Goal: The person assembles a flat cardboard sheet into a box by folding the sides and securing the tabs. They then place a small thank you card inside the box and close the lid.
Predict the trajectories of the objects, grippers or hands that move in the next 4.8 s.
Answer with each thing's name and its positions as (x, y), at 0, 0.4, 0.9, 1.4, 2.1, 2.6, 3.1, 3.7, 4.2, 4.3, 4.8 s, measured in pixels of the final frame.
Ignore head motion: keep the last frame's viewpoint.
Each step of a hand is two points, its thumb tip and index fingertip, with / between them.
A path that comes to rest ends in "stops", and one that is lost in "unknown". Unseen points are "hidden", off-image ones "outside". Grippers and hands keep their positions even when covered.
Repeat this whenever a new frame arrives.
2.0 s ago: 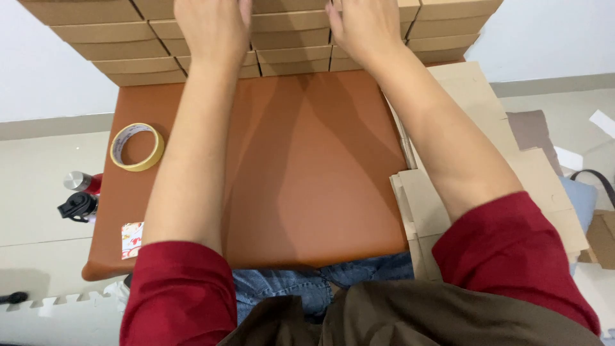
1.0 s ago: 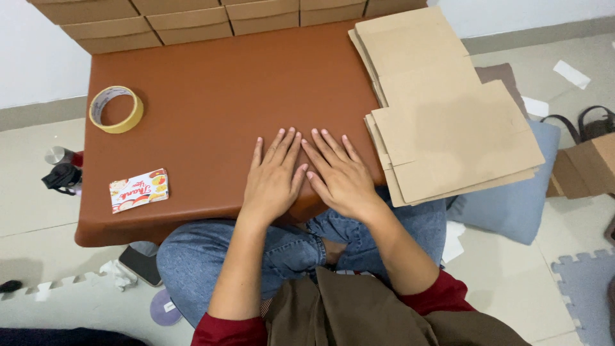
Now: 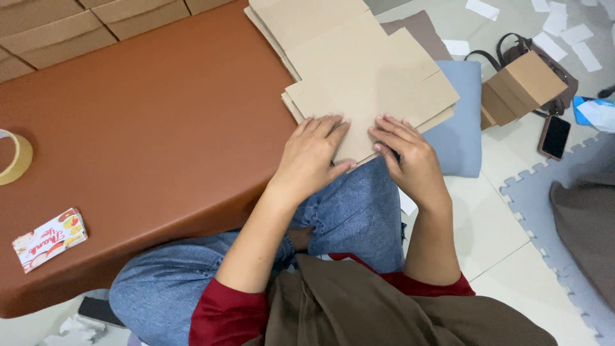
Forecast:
flat die-cut cardboard box sheet: (351, 62) (351, 62) (351, 62) (351, 57) (339, 52) (327, 61) (229, 117) (184, 132) (180, 133) stops
left hand: (349, 167)/(348, 126) (351, 168)/(349, 128) (359, 159)/(351, 133) (349, 142)/(351, 139) (320, 117)/(332, 116) (278, 128)/(301, 125) (179, 210)/(201, 199) (134, 244)/(155, 224) (145, 235)/(160, 221) (146, 236)/(159, 221) (121, 229)/(127, 235)
right hand: (374, 146)/(369, 132) (376, 150)/(372, 133) (372, 149)/(369, 135) (387, 135)/(377, 130) (426, 101)/(412, 92) (416, 92)/(397, 78) (309, 160)/(295, 154) (312, 155)/(292, 130) (311, 168)/(306, 135) (307, 171)/(301, 136) (255, 167)/(245, 162)

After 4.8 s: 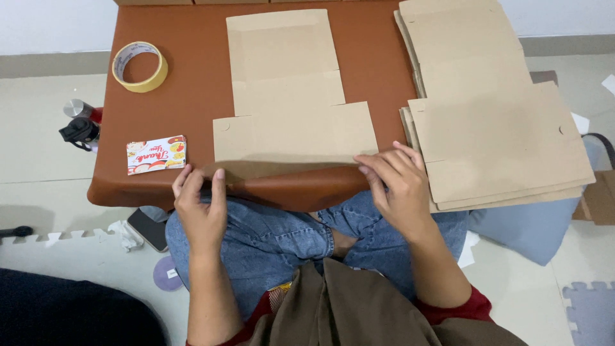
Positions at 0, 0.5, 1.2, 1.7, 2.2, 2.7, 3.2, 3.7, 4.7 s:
flat die-cut cardboard box sheet: (290, 104) (283, 97) (283, 96) (285, 97) (294, 118) (304, 103) (301, 101) (301, 107) (294, 107)
left hand: (219, 171)/(220, 178) (240, 160)/(254, 140) (213, 154)/(209, 120) (266, 161)/(253, 132) (255, 184)/(263, 164) (246, 127)/(196, 86) (247, 126)/(226, 95) (198, 118)/(192, 92) (261, 126)/(263, 118)
right hand: (360, 165)/(353, 158) (335, 153)/(330, 130) (221, 196)/(213, 150) (317, 179)/(329, 133) (350, 191)/(350, 149) (372, 147)/(398, 115) (329, 163)/(323, 136) (240, 165)/(235, 127) (317, 159)/(336, 130)

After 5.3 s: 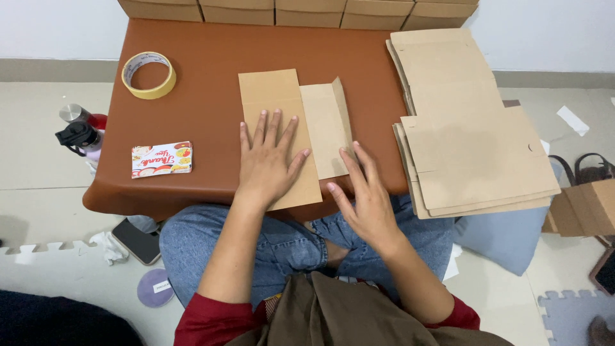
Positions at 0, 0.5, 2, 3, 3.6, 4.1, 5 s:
flat die-cut cardboard box sheet: (296, 135) (293, 137) (317, 129) (295, 127) (285, 128) (289, 129) (283, 121)
left hand: (309, 151)/(296, 121) (308, 152)/(296, 122) (317, 154)/(309, 142) (298, 180)/(278, 114) (294, 168)/(293, 137) (293, 168)/(293, 137) (271, 145)/(263, 107)
right hand: (328, 185)/(340, 150) (313, 134)/(325, 117) (366, 153)/(361, 147) (302, 165)/(296, 139) (328, 150)/(323, 131) (303, 95)/(305, 78) (350, 136)/(350, 131)

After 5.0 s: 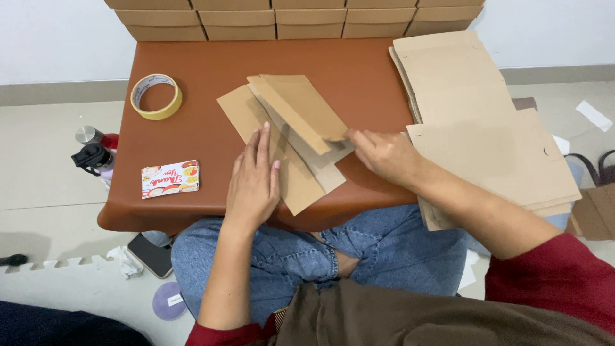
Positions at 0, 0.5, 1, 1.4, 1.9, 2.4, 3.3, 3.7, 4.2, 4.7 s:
flat die-cut cardboard box sheet: (288, 136) (307, 99) (311, 88) (316, 92) (319, 107) (307, 105) (311, 110) (312, 111) (303, 110) (304, 115)
left hand: (277, 161)/(268, 124) (314, 179)/(326, 142) (319, 159)/(312, 105) (309, 164)/(317, 156) (338, 194)/(335, 175) (341, 189)/(343, 168) (336, 184)/(338, 164) (344, 187)/(341, 167) (341, 190)/(328, 145) (343, 190)/(330, 159)
right hand: (357, 147)/(357, 142) (361, 58)/(359, 60) (376, 91)/(372, 94) (396, 154)/(386, 151) (381, 195)/(382, 172) (343, 207)/(346, 176) (343, 186)/(341, 166) (359, 181)/(382, 144) (337, 192)/(344, 156) (331, 147)/(335, 124)

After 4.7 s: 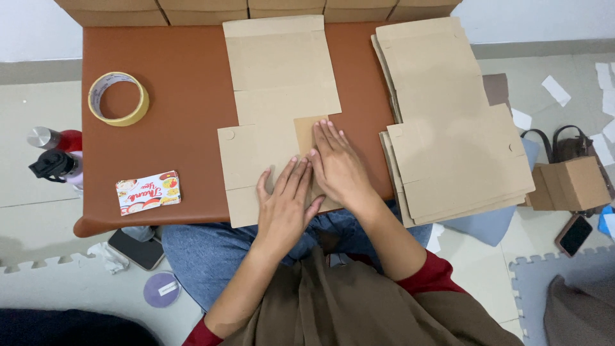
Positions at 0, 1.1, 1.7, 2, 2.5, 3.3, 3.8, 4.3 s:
flat die-cut cardboard box sheet: (283, 120) (283, 128) (288, 127) (290, 124) (290, 123) (296, 120) stops
left hand: (325, 197)/(312, 166) (252, 234)/(224, 218) (257, 215)/(199, 208) (295, 225)/(287, 203) (287, 195)/(284, 178) (287, 192)/(289, 165) (286, 172)/(282, 145) (279, 140)/(246, 112)
right hand: (312, 153)/(315, 127) (323, 201)/(320, 174) stops

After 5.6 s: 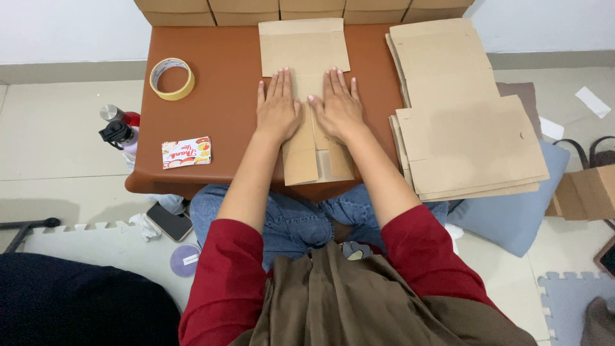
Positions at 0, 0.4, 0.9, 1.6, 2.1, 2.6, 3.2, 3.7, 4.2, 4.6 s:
flat die-cut cardboard box sheet: (307, 96) (308, 103) (310, 136) (309, 135) (310, 133) (312, 130) (315, 119) (240, 82) (242, 80) (248, 83)
left hand: (296, 104)/(288, 73) (301, 102)/(291, 84) (289, 123)/(262, 95) (306, 100)/(289, 82) (303, 90)/(290, 67) (301, 66)/(289, 46) (261, 56)/(259, 53) (149, 80)/(147, 80) (288, 112)/(287, 86) (293, 126)/(295, 121)
right hand: (309, 97)/(325, 76) (315, 100)/(325, 83) (334, 120)/(343, 97) (311, 105)/(328, 86) (310, 88)/(330, 68) (332, 75)/(330, 55) (320, 50)/(305, 21) (279, 25)/(272, 10) (340, 124)/(342, 120) (343, 119)/(345, 119)

